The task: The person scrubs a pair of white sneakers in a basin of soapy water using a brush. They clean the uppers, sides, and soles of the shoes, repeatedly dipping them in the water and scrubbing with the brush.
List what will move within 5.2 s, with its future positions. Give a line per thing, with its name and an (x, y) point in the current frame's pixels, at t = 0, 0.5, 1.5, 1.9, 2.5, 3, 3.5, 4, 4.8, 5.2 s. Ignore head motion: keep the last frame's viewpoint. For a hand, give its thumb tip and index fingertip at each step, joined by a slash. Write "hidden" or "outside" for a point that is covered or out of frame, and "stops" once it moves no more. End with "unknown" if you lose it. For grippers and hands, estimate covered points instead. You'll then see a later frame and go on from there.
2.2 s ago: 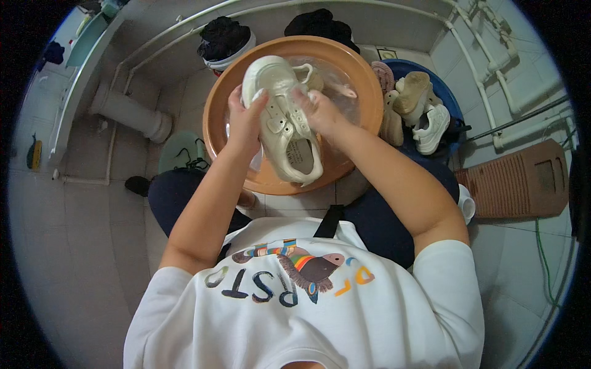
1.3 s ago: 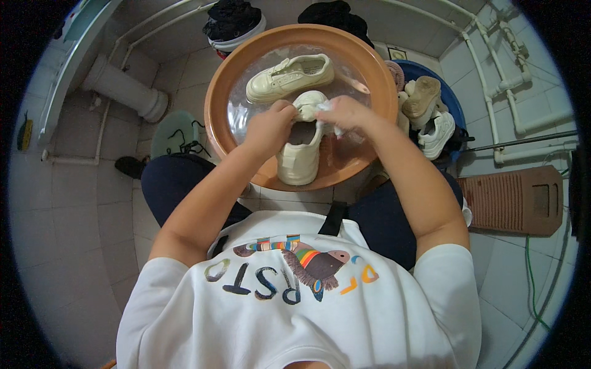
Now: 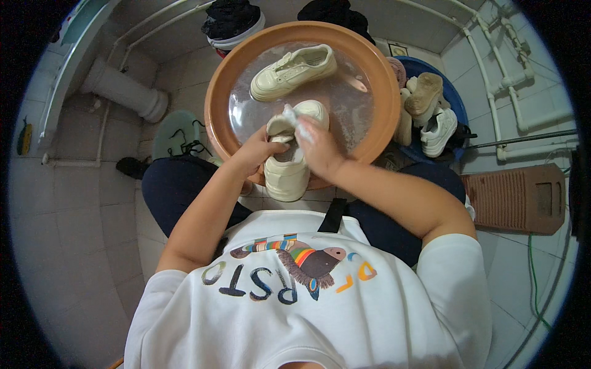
white sneaker: (294, 152) (278, 138) (275, 136) (279, 133) (283, 135) (288, 135) (288, 141) (294, 140) (296, 145) (282, 150)
pink scrub brush: (356, 84) (356, 84) (356, 84) (356, 84) (356, 84) (356, 84) (356, 80) (356, 76) (350, 77) (327, 94)
small white cloth: (297, 125) (279, 126) (439, 123) (416, 130) (416, 130) hidden hidden hidden hidden hidden
left hand: (288, 146)/(290, 129) (261, 132)/(268, 124) (250, 137)/(258, 123) (255, 133)/(265, 118) (259, 133)/(267, 119) (263, 134)/(272, 118) (265, 139)/(273, 124) (270, 139)/(279, 122) (274, 143)/(285, 124) (264, 132)/(268, 125)
right hand: (297, 135)/(293, 117) (286, 143)/(274, 123) (447, 115)/(443, 116) (434, 95)/(432, 99) (349, 109)/(348, 102) (342, 91)/(344, 90) (339, 89)/(343, 80) (350, 80)/(352, 82) (355, 92)/(364, 94) (326, 110)/(338, 109)

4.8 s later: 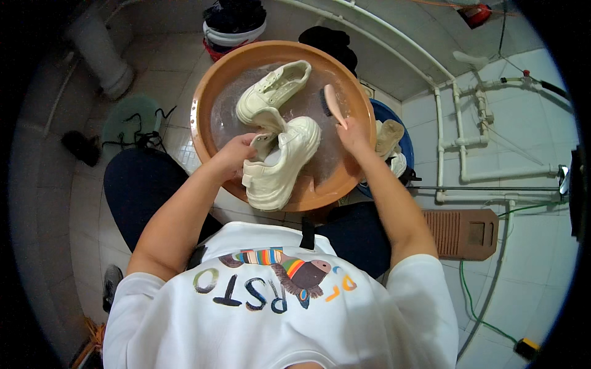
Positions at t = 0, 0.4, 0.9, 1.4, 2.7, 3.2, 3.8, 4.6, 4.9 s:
white sneaker: (280, 161) (277, 166) (281, 162) (281, 165) (285, 165) (271, 160) (270, 163) (274, 146) (278, 138)
pink scrub brush: (334, 107) (308, 116) (333, 105) (320, 132) (325, 132) (303, 138) (286, 148) (284, 157) (310, 134)
left hand: (259, 155)/(273, 138) (266, 145)/(266, 137) (272, 180)/(271, 171) (274, 186)/(272, 170) (270, 181)/(272, 176) (256, 171)/(258, 168) (258, 172)/(257, 171) (260, 160)/(247, 119) (266, 183)/(260, 128)
right hand: (336, 122)/(341, 125) (305, 132)/(313, 133) (328, 124)/(332, 123) (311, 144)/(319, 119) (314, 136)/(317, 119) (301, 145)/(298, 126) (288, 153)/(289, 127) (281, 165)/(285, 137) (301, 141)/(307, 121)

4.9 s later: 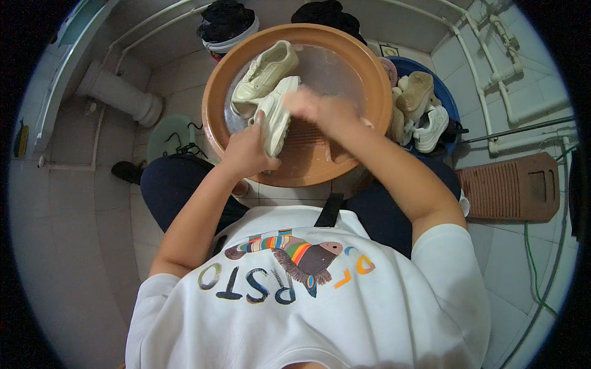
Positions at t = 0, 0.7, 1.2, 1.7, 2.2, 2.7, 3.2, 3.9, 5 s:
white sneaker: (275, 118) (288, 133) (279, 125) (285, 125) (287, 127) (293, 134) (281, 138) (281, 143) (288, 136)
pink scrub brush: (307, 105) (318, 94) (289, 117) (325, 86) (288, 116) (325, 97) (324, 99) (319, 93) (313, 93)
left hand: (275, 162)/(257, 115) (267, 180)/(284, 140) (261, 171)/(265, 126) (266, 170)/(270, 129) (269, 174)/(277, 135) (276, 182)/(287, 148) (241, 124)/(252, 141) (253, 139)/(255, 143) (283, 159)/(251, 111)
right hand: (295, 114)/(301, 94) (307, 101)/(313, 87) (291, 123)/(299, 98) (309, 86)/(320, 82) (290, 118)/(298, 107) (313, 104)/(321, 95) (318, 101)/(330, 90) (313, 96)/(322, 82) (302, 104)/(305, 93)

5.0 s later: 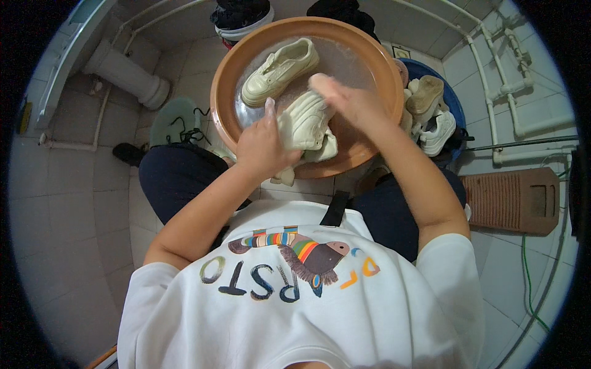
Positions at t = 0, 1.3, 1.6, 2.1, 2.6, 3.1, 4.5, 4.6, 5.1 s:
white sneaker: (301, 131) (301, 120) (300, 122) (297, 134) (295, 128) (300, 130) (304, 107) (304, 104) (296, 106)
pink scrub brush: (329, 89) (334, 87) (312, 92) (306, 104) (287, 124) (332, 87) (324, 59) (335, 54) (316, 61)
left hand: (294, 153)/(265, 103) (281, 141)/(271, 109) (282, 144)/(272, 109) (284, 148)/(275, 126) (286, 147)/(273, 126) (283, 148)/(269, 121) (303, 97)/(296, 61) (302, 97)/(296, 62) (297, 92)/(287, 60)
right hand: (318, 100)/(321, 89) (329, 89)/(333, 86) (311, 101)/(309, 89) (307, 117)/(310, 105) (296, 128)/(303, 119) (328, 94)/(336, 82) (322, 71)/(337, 37) (325, 69)/(337, 36) (314, 78)/(326, 39)

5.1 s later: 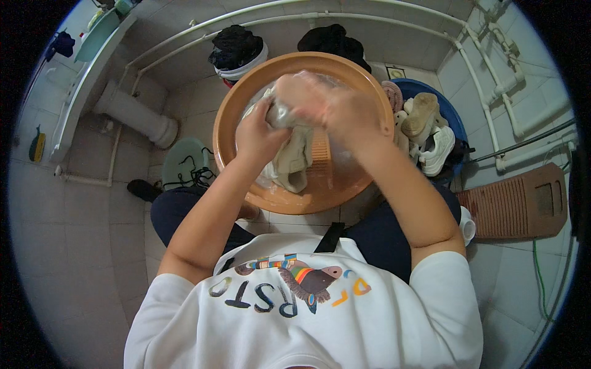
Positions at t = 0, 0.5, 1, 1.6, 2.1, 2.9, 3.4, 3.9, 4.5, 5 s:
white sneaker: (289, 140) (292, 131) (286, 135) (274, 132) (263, 136) (281, 168) (286, 168) (294, 165) (294, 165) (300, 161)
pink scrub brush: (300, 95) (312, 84) (297, 90) (301, 107) (277, 116) (303, 132) (309, 130) (279, 158) (316, 126) (284, 158)
left hand: (289, 126)/(277, 97) (284, 122)/(265, 95) (275, 133)/(258, 102) (268, 131)/(242, 100) (261, 139)/(236, 113) (263, 193)/(248, 159) (263, 196)/(254, 159) (268, 197)/(258, 165) (271, 190)/(262, 163) (273, 187)/(261, 164)
right hand: (298, 112)/(308, 72) (297, 105)/(310, 65) (294, 102)/(302, 77) (290, 118)/(294, 87) (282, 128)/(283, 98) (294, 146)/(295, 125) (305, 141)/(310, 124) (286, 162)/(295, 147) (314, 134)/(326, 122) (287, 169)/(301, 156)

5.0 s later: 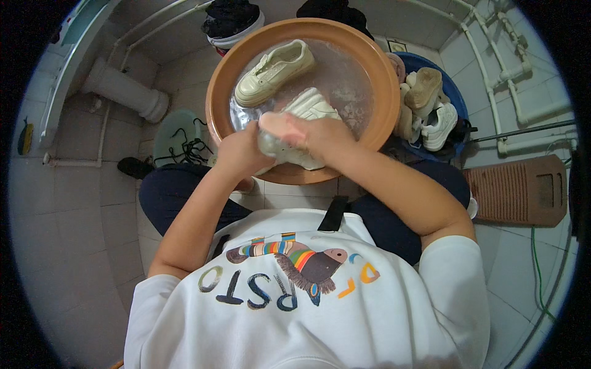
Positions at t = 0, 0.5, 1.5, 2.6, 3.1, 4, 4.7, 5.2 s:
white sneaker: (300, 131) (286, 136) (283, 121) (283, 99) (280, 108) (278, 98) (271, 107) (273, 102)
pink scrub brush: (283, 127) (303, 108) (335, 86) (324, 57) (294, 72) (292, 67) (277, 86) (310, 57)
left hand: (270, 159)/(257, 134) (266, 157)/(253, 132) (253, 152)/(246, 129) (280, 97)/(268, 60) (275, 96)/(269, 64) (282, 78)/(260, 46) (255, 71)/(249, 55) (247, 71)/(243, 55)
right hand: (287, 140)/(300, 125) (305, 117)/(310, 105) (328, 81)/(332, 85) (303, 76)/(305, 32) (294, 82)/(295, 46) (289, 84)/(289, 49) (280, 91)/(277, 54) (295, 73)/(299, 38)

